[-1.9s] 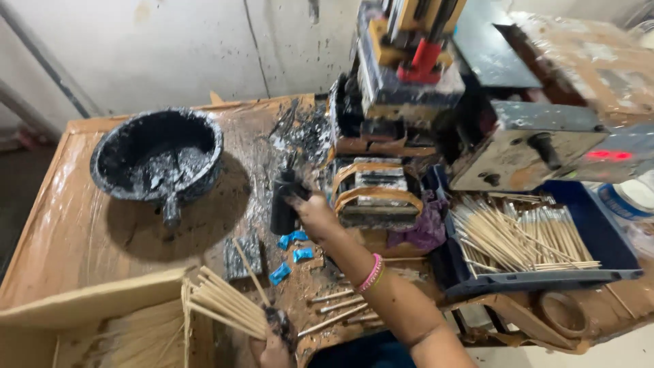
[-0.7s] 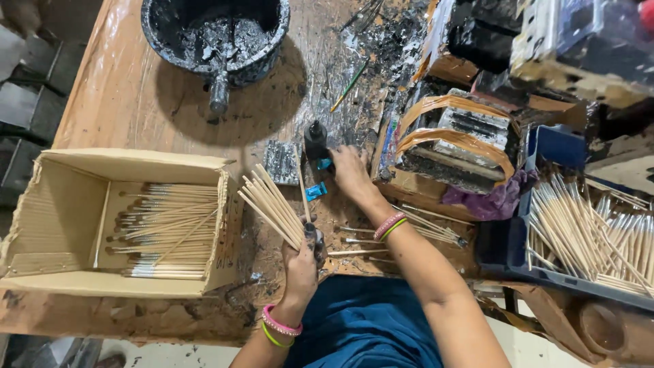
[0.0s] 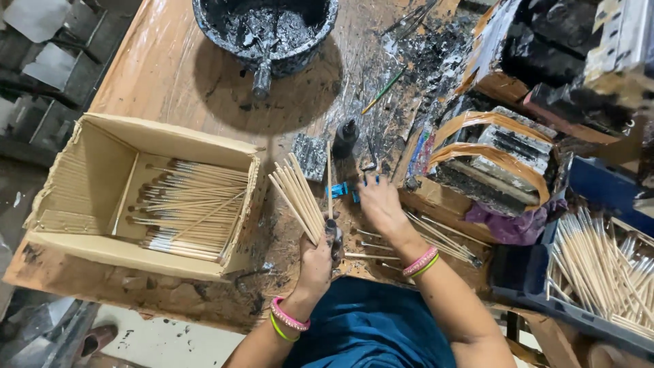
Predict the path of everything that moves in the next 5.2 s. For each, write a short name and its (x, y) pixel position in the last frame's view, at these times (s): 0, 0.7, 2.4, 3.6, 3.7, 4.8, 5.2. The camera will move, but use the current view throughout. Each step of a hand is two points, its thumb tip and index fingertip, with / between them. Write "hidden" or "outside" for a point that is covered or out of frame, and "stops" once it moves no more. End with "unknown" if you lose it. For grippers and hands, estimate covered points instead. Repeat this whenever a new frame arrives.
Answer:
bunch of wooden paintbrushes: (301, 202) (298, 202) (279, 208) (304, 232) stops
black stained rag: (334, 238) (331, 238) hidden (434, 262) (459, 260) (462, 302) (469, 302)
left hand: (328, 227)/(336, 217) (325, 228)/(328, 227) (281, 235)/(279, 223) (372, 260)/(371, 249) (385, 259)/(389, 241) (398, 308)/(403, 300) (397, 308)/(402, 309)
right hand: (366, 192)/(364, 187) (337, 207)/(325, 189) (603, 195)/(607, 192) (435, 270)/(436, 258) (455, 274)/(457, 261) (460, 307)/(464, 296) (463, 308)/(469, 289)

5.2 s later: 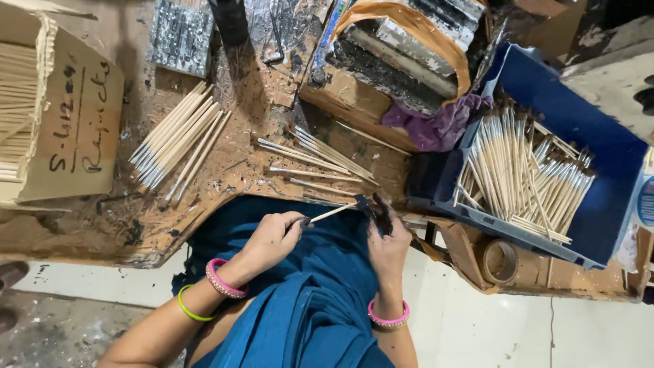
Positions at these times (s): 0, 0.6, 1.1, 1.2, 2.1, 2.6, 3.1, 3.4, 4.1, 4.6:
black stained rag: (377, 213) (372, 212) (344, 228) (338, 232) (333, 237) (366, 223) (398, 229) (393, 226) (402, 231) (405, 232)
wooden paintbrush: (331, 213) (331, 213) (338, 210) (339, 209) (344, 210) (336, 213) (337, 217) (336, 221) (338, 227) (341, 229)
right hand: (371, 219)/(379, 200) (370, 219)/(374, 202) (339, 229)/(342, 211) (339, 229)/(340, 214) (332, 234)/(336, 226) (351, 224)/(356, 216) (389, 227)/(393, 220) (384, 227)/(388, 219) (392, 228)/(394, 221) (394, 228)/(397, 221)

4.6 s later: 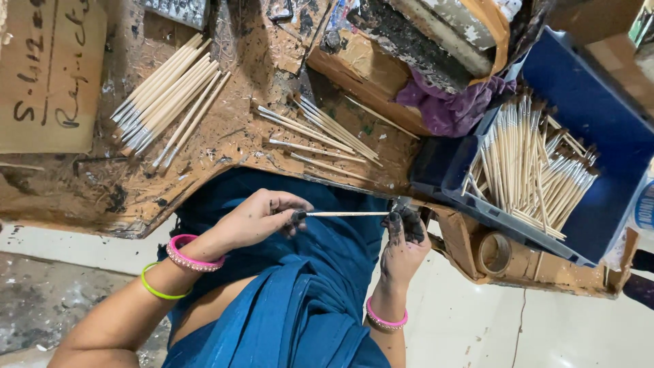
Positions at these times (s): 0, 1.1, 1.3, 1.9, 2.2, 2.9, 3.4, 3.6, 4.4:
black stained rag: (408, 222) (515, 264) (528, 231) (486, 236) (445, 232) (386, 208) (350, 218) (358, 212) (377, 210)
wooden paintbrush: (343, 214) (481, 193) hidden hidden hidden hidden hidden hidden hidden
wooden paintbrush: hidden hidden hidden (332, 128) (357, 147) (350, 193) (356, 190) stops
left hand: (295, 212)/(311, 209) (291, 183)/(300, 164) (302, 143)/(308, 127) (286, 110)/(304, 104) (297, 152)/(300, 151) (313, 203)/(318, 197) (314, 206)/(322, 203) stops
right hand: (397, 217)/(401, 210) (512, 251)/(511, 247) (526, 227)/(537, 224) (481, 228)/(491, 223) (437, 220)/(443, 214) (377, 204)/(383, 196) (350, 212)/(354, 202) (350, 207)/(354, 197) (371, 205)/(378, 194)

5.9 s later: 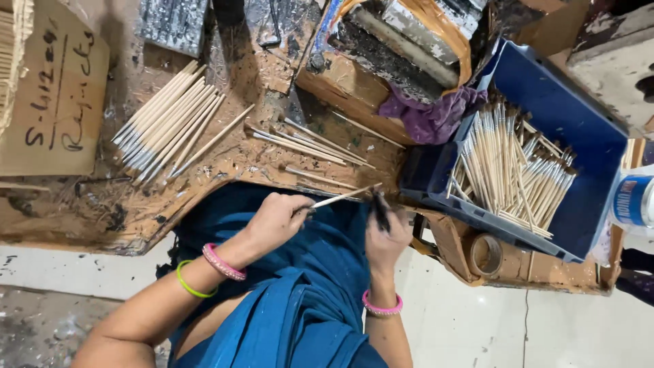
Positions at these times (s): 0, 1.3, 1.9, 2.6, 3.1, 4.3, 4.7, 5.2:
black stained rag: (380, 212) (373, 211) (379, 204) (340, 223) (385, 234) (337, 222) (354, 216) (349, 218)
wooden paintbrush: (340, 197) (348, 200) (342, 201) (216, 139) hidden hidden hidden hidden
wooden paintbrush: hidden hidden hidden hidden (317, 143) (339, 200) stops
left hand: (309, 211)/(314, 206) (314, 213)/(321, 209) (311, 213)/(321, 211) (205, 172)/(205, 162) (275, 146)/(278, 139) (304, 215)/(311, 212) (304, 213)/(311, 212) (306, 213)/(314, 216)
right hand: (373, 211)/(380, 199) (359, 210)/(364, 197) (364, 207)/(368, 196) (332, 223)/(333, 209) (373, 230)/(377, 220) (340, 215)/(342, 203) (348, 212)/(351, 200) (343, 216)/(346, 203)

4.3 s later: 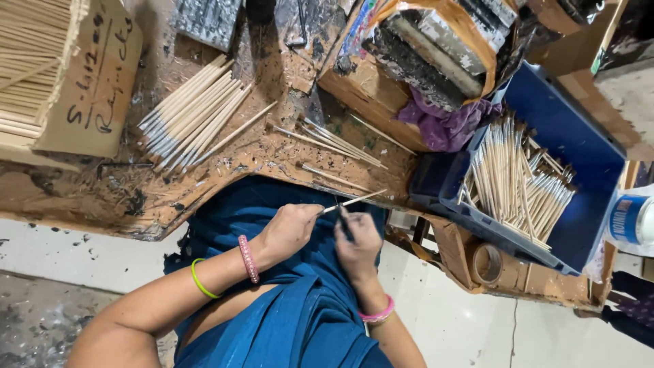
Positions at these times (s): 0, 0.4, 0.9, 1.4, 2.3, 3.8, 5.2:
black stained rag: (345, 224) (362, 218) (358, 220) (380, 210) (385, 224) (358, 216) (391, 216)
wooden paintbrush: (347, 202) (345, 203) (346, 203) (340, 205) (224, 122) stops
wooden paintbrush: (335, 179) (335, 179) (335, 179) (335, 179) (335, 179) (345, 202) hidden
wooden paintbrush: (314, 142) (314, 142) (314, 142) (314, 142) (314, 142) (314, 142) (337, 179)
left hand: (313, 216)/(320, 213) (313, 214)/(320, 213) (315, 214)/(322, 218) (313, 217)/(318, 217) (288, 164)/(296, 154) (305, 218)/(311, 209) (296, 190)/(299, 185)
right hand: (348, 217)/(351, 206) (356, 214)/(359, 203) (351, 218)/(355, 205) (364, 212)/(369, 201) (374, 223)/(380, 212) (356, 213)/(361, 201) (383, 215)/(387, 203)

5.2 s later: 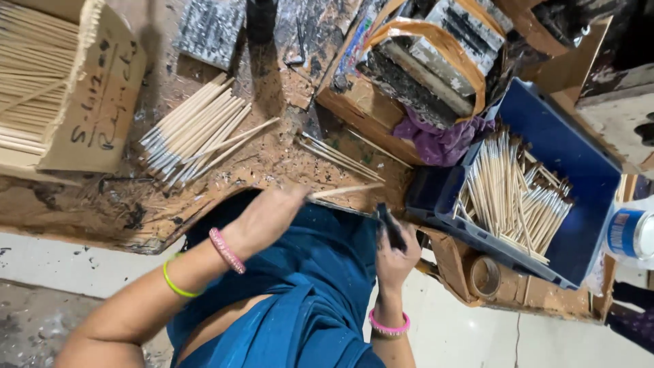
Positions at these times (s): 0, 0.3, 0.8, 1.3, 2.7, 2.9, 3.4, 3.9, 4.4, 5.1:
black stained rag: (391, 229) (347, 226) (370, 214) (339, 227) (382, 212) (350, 227) (345, 227) (380, 211) (496, 301) (332, 228)
wooden paintbrush: (339, 191) (340, 205) (341, 208) (349, 204) (341, 207) (347, 207) (345, 209) (340, 209) (331, 199) (335, 204)
left hand: (298, 201)/(301, 196) (306, 219)/(314, 214) (309, 222)/(316, 216) (308, 228)/(317, 214) (306, 224)/(316, 213) (306, 223)/(317, 212) (309, 219)/(315, 217) (313, 219)/(322, 226) (290, 213)/(301, 217) (302, 217)/(308, 224)
right hand: (383, 227)/(388, 216) (341, 224)/(345, 211) (355, 217)/(359, 208) (342, 222)/(345, 212) (364, 219)/(371, 211) (348, 223)/(351, 213) (339, 225)/(343, 217) (363, 218)/(368, 207) (497, 294)/(502, 285) (332, 218)/(334, 205)

